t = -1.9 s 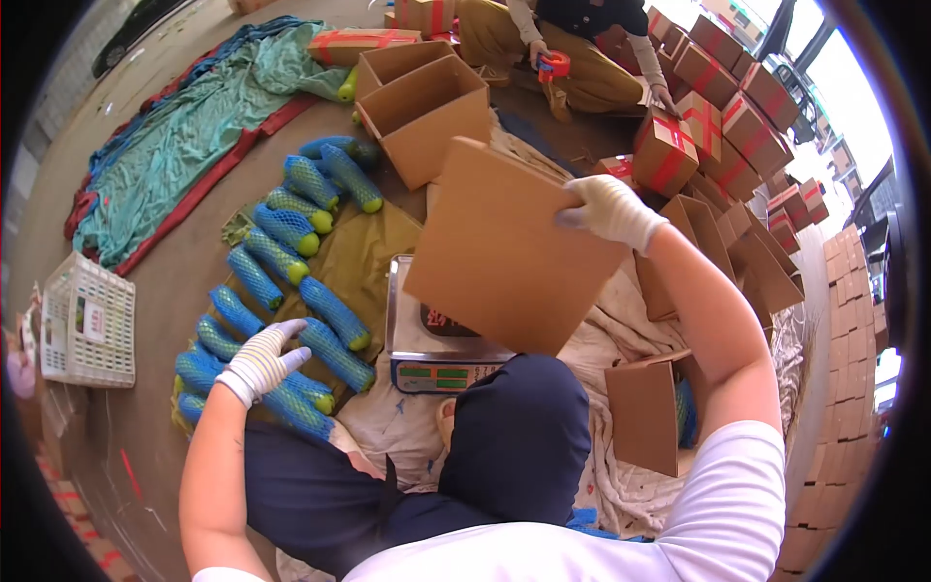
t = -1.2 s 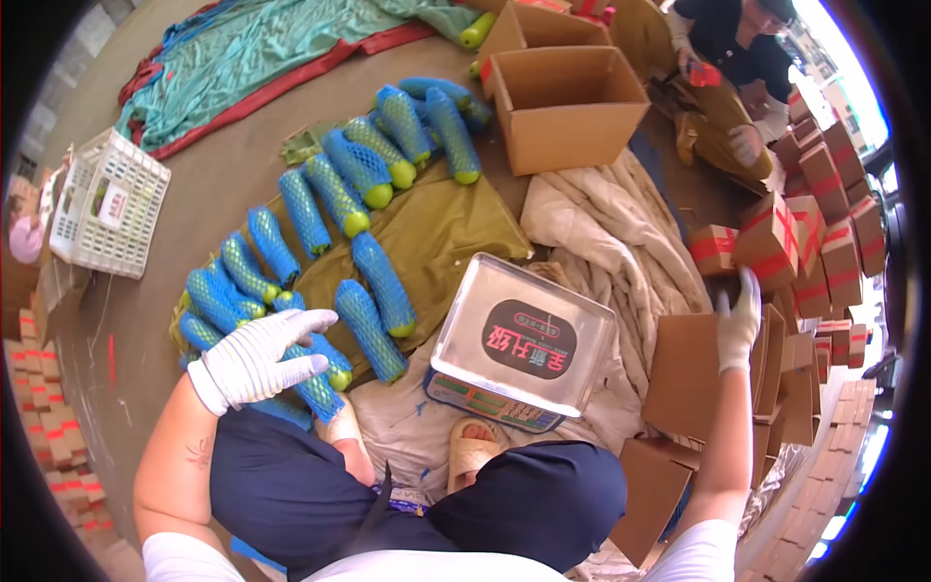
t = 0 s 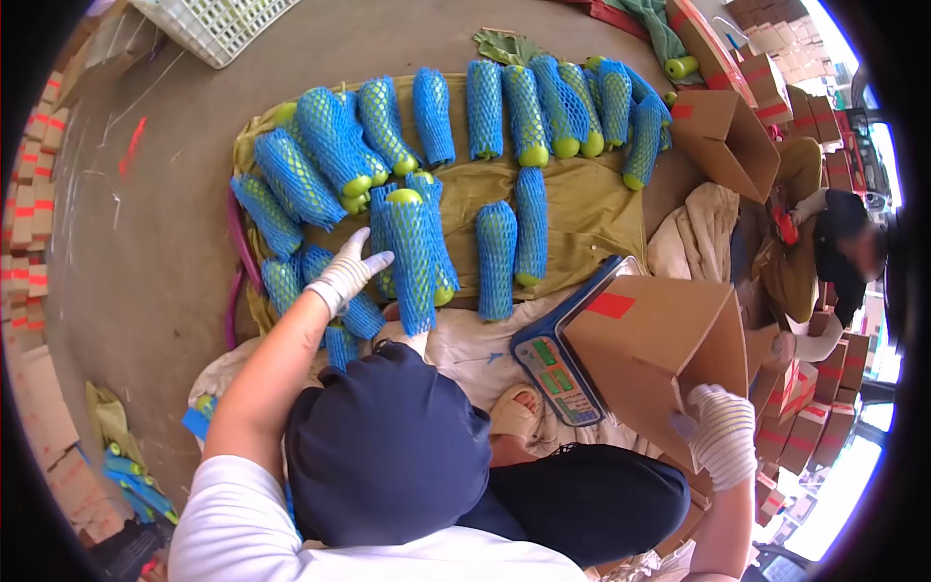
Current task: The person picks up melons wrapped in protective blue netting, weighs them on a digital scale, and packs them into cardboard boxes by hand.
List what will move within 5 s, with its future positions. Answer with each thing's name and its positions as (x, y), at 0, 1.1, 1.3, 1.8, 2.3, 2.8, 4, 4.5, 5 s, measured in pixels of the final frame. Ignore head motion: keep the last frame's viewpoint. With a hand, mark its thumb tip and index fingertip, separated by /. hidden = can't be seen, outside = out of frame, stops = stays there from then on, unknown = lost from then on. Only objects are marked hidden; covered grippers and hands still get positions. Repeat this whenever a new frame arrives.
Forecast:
green melon in blue netting: (412, 262) (511, 249) (591, 292) (856, 436) (625, 373) (691, 384) (691, 384) hidden hidden
green melon in blue netting: (435, 240) (436, 202) (492, 206) (747, 423) (740, 335) (826, 402) (679, 372) stops
green melon in blue netting: (383, 237) (368, 213) (383, 185) (642, 493) (712, 333) (797, 414) (523, 65) (472, 57) (477, 55)
left hand: (396, 254)/(364, 232) (334, 193)/(395, 181) (329, 131)/(431, 122) (654, 496)/(802, 316) (770, 230)/(763, 210) (839, 368)/(828, 334) outside outside outside
right hand: (680, 415)/(691, 397) (569, 211)/(490, 203) (687, 225)/(566, 176) (845, 462)/(879, 377) (629, 373)/(636, 342) (792, 444)/(804, 366) (514, 230)/(518, 224) (513, 153)/(550, 147) (520, 131)/(547, 139)

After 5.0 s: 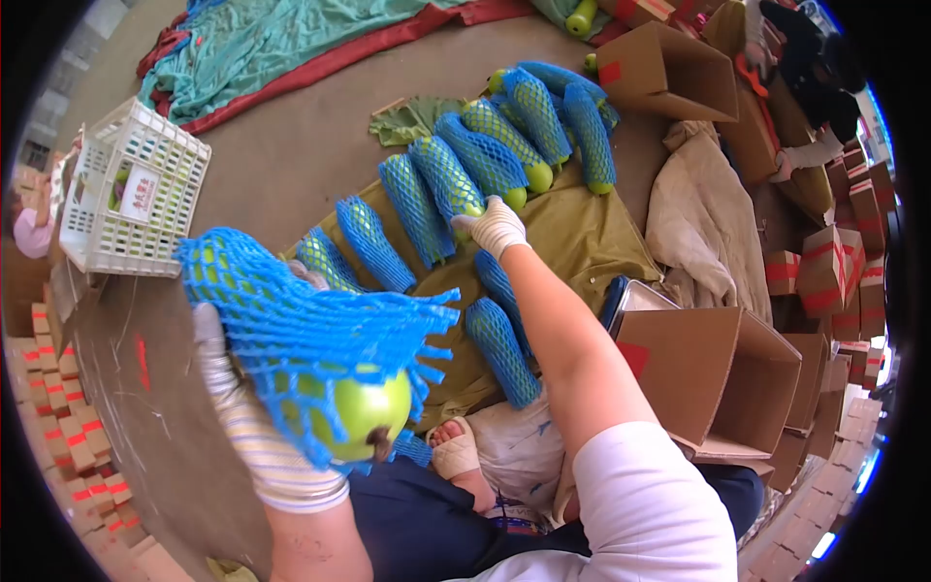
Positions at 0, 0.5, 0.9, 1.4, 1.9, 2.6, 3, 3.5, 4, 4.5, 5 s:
green melon in blue netting: (313, 349) (313, 300) (318, 397) (396, 400) (535, 384) (515, 391) (655, 444) (744, 381) (748, 413) stops
green melon in blue netting: (448, 185) (563, 337) (794, 444) (705, 401) (725, 431) (717, 387) (716, 430) stops
left hand: (201, 317)/(264, 259) (191, 322)/(252, 262) (205, 451)/(264, 364) (294, 465)/(346, 364) (539, 426)/(524, 327) (472, 412)/(481, 318) (652, 478)/(680, 372) (587, 434)/(662, 375) (535, 347)/(509, 331) (523, 359)/(479, 357) (508, 344)/(502, 330)
right hand: (456, 221)/(489, 206) (638, 439)/(587, 382) (796, 524)/(800, 448) (733, 429)/(732, 383) (738, 424)/(753, 373) (724, 423)/(724, 373) (744, 444)/(747, 389) (741, 422)/(760, 365) (813, 474)/(837, 425) (801, 429)/(821, 382) (730, 414)/(726, 395)

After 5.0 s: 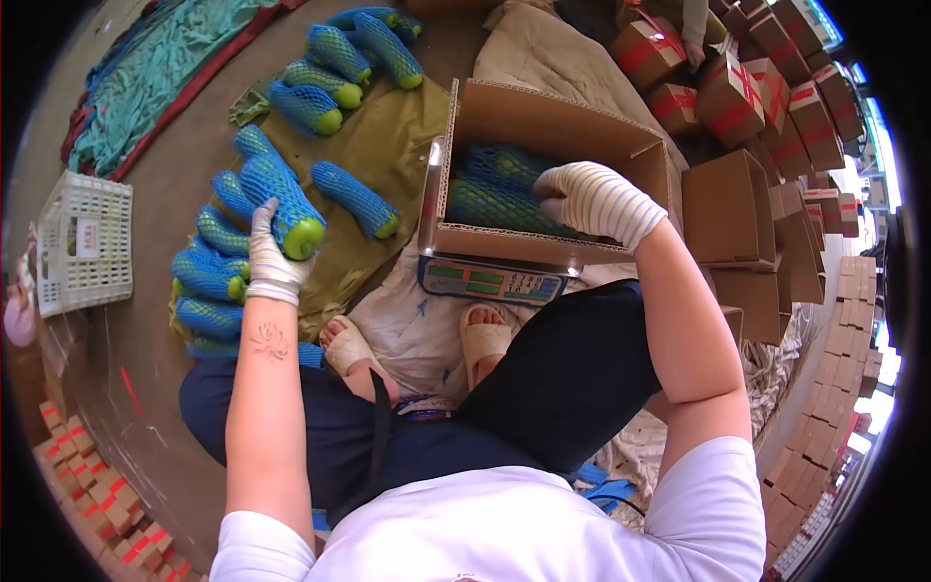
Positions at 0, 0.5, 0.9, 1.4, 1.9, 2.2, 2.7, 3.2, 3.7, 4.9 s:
green melon in blue netting: (502, 208) (530, 216) (545, 227) (439, 216) (307, 260) (301, 241) stops
green melon in blue netting: (282, 207) (123, 222) (130, 177) (114, 228) (103, 252) (116, 243) (117, 252) (334, 95) (574, 201) (527, 173)
green melon in blue netting: (233, 194) (233, 194) (233, 194) (233, 194) (233, 194) (233, 194) (226, 192) (694, 111) (782, 292) (527, 215)
left hand: (270, 202)/(289, 204) (78, 255)/(151, 144) (93, 183)/(138, 129) (83, 230)/(108, 194) (78, 254)/(94, 235) (82, 251)/(100, 223) (78, 258)/(108, 226) (284, 208)/(262, 124) (575, 206)/(576, 177) (299, 252)/(304, 214)
right hand: (551, 206)/(543, 191) (475, 217)/(463, 197) (504, 224)/(491, 181) (580, 272)/(680, 8) (278, 233)/(291, 204) (262, 220)/(264, 193) (231, 206)/(235, 198) (746, 338)/(619, 106) (765, 407)/(748, 289) (596, 267)/(592, 227)

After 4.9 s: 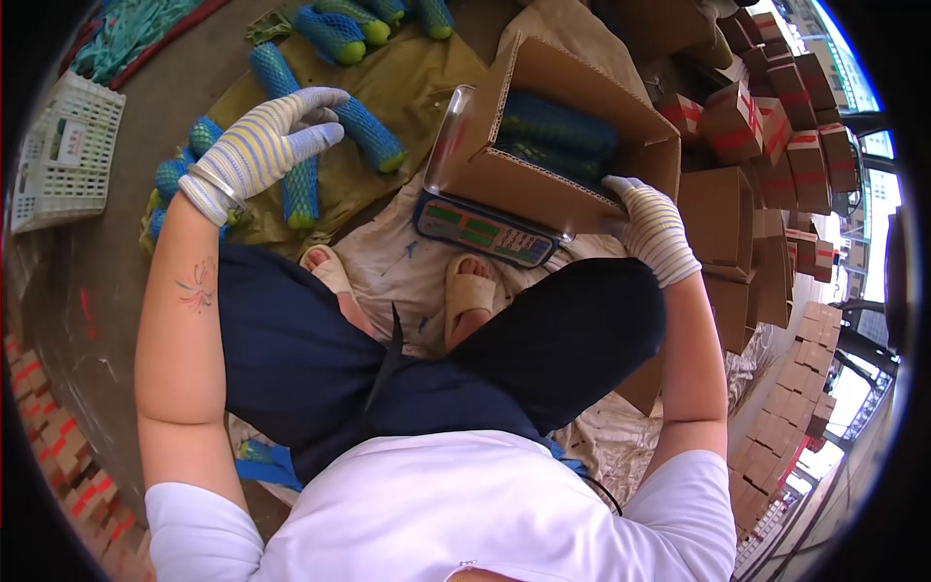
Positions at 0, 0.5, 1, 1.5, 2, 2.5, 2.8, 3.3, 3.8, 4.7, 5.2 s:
open cardboard box: (556, 143) (585, 108) (689, 219) (694, 211) (684, 237) stops
open cardboard box: outside outside outside outside outside outside outside outside outside (553, 132) (541, 138)
green melon in blue netting: (301, 186) (301, 186) (301, 186) (301, 186) (301, 186) (301, 186) (301, 186) (301, 186) (301, 186) (285, 199) (303, 170)
left hand: (338, 138)/(345, 107) (283, 120)/(291, 97) (150, 285)/(143, 274) (260, 343)/(242, 343) (261, 308)/(246, 317) (229, 289)/(212, 290) (252, 237)/(235, 236) (309, 213)/(304, 217) (266, 219)/(259, 204) (249, 225)/(266, 216) (266, 196)/(266, 193)
right hand: (606, 223)/(607, 187) (667, 143)/(668, 123) (705, 258)/(706, 248) (686, 225)/(690, 203) (652, 281)/(659, 262) (629, 231)/(624, 222) (613, 150)/(613, 132) outside outside (525, 142)/(521, 138) (410, 224)/(414, 192)

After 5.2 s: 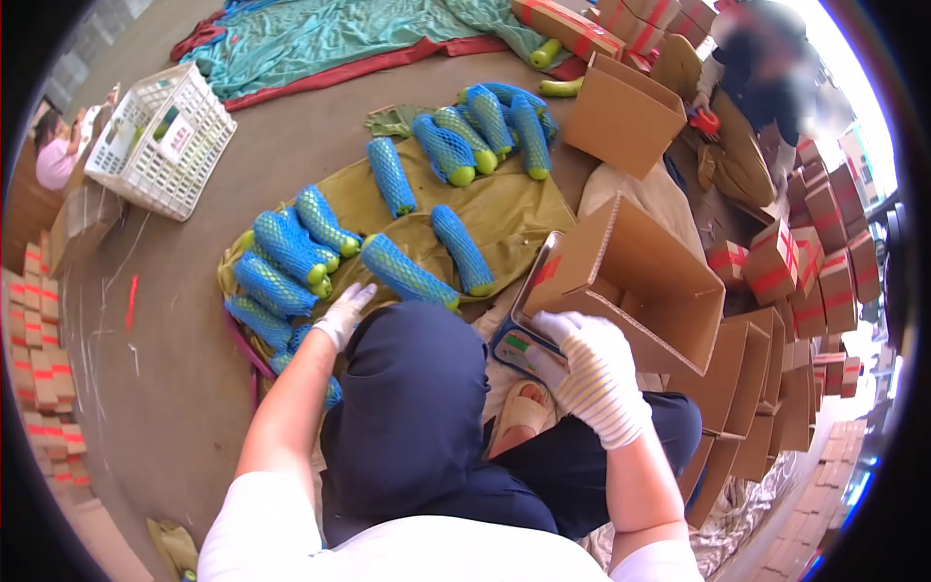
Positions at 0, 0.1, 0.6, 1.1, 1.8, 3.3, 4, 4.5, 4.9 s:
green melon in blue netting: (409, 274) (409, 274) (402, 269) (506, 212) hidden hidden (607, 310) stops
green melon in blue netting: (390, 176) (390, 176) (390, 176) (390, 176) (376, 181) (455, 244) (648, 291) (699, 261) (426, 249)
green melon in blue netting: (289, 247) (289, 247) (289, 247) (289, 247) hidden (286, 246) (315, 278) (350, 248) (401, 273)
left hand: (371, 287)/(365, 282) (384, 288)/(373, 277) (380, 269)/(399, 280) (378, 212)/(375, 208) (368, 182)/(376, 189) (297, 236)/(255, 237) (295, 258)/(321, 253) (327, 228)/(362, 229) (404, 256)/(392, 254)
right hand: (536, 354)/(544, 331) (517, 375)/(522, 352) (421, 303)/(427, 266) (509, 256)/(521, 239) (608, 341)/(598, 325) (444, 271)/(458, 257) (664, 311)/(667, 281) (630, 313)/(628, 285) (426, 272)/(450, 254)

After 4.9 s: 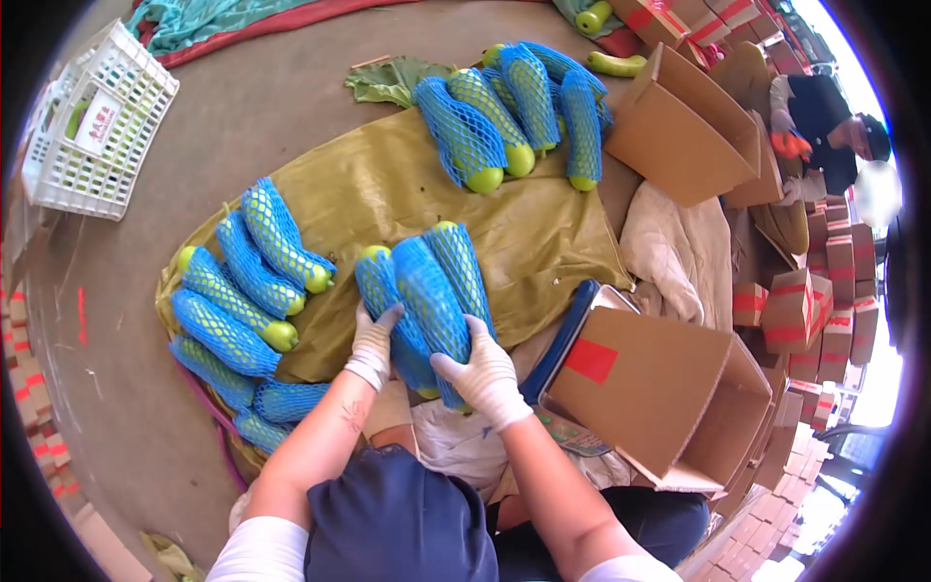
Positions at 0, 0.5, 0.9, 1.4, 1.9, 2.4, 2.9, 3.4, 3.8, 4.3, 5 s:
green melon in blue netting: (460, 135) (460, 135) (440, 140) (403, 177) (347, 224) (200, 314) (134, 425) outside outside (728, 518) (707, 440)
green melon in blue netting: (492, 121) (482, 108) (475, 137) (340, 185) (282, 240) (151, 388) hidden (768, 493) (729, 433) (694, 427) (694, 427)
green melon in blue netting: (529, 97) (529, 97) (516, 92) (427, 153) (427, 153) (427, 153) (427, 153) (427, 153) (427, 153) hidden hidden
green melon in blue netting: (580, 129) (580, 129) (580, 129) (581, 126) (559, 162) (784, 400) (655, 367) (760, 518) hidden hidden hidden
left hand: (399, 306)/(379, 288) (420, 139)/(423, 139) (415, 114)/(444, 124) (355, 161)/(380, 149) (269, 201)/(292, 174) (154, 333)/(178, 274) (82, 501)/(86, 496) outside/(765, 542) unknown
right hand: (437, 360)/(468, 321) (488, 111)/(510, 104) (457, 125)/(472, 136) (560, 127)/(585, 116) (532, 159)/(549, 158) (666, 522)/(722, 414) (677, 402)/(686, 373) (789, 532)/(767, 481) (744, 468)/(742, 408) (757, 516)/(771, 449) (705, 463)/(698, 412)

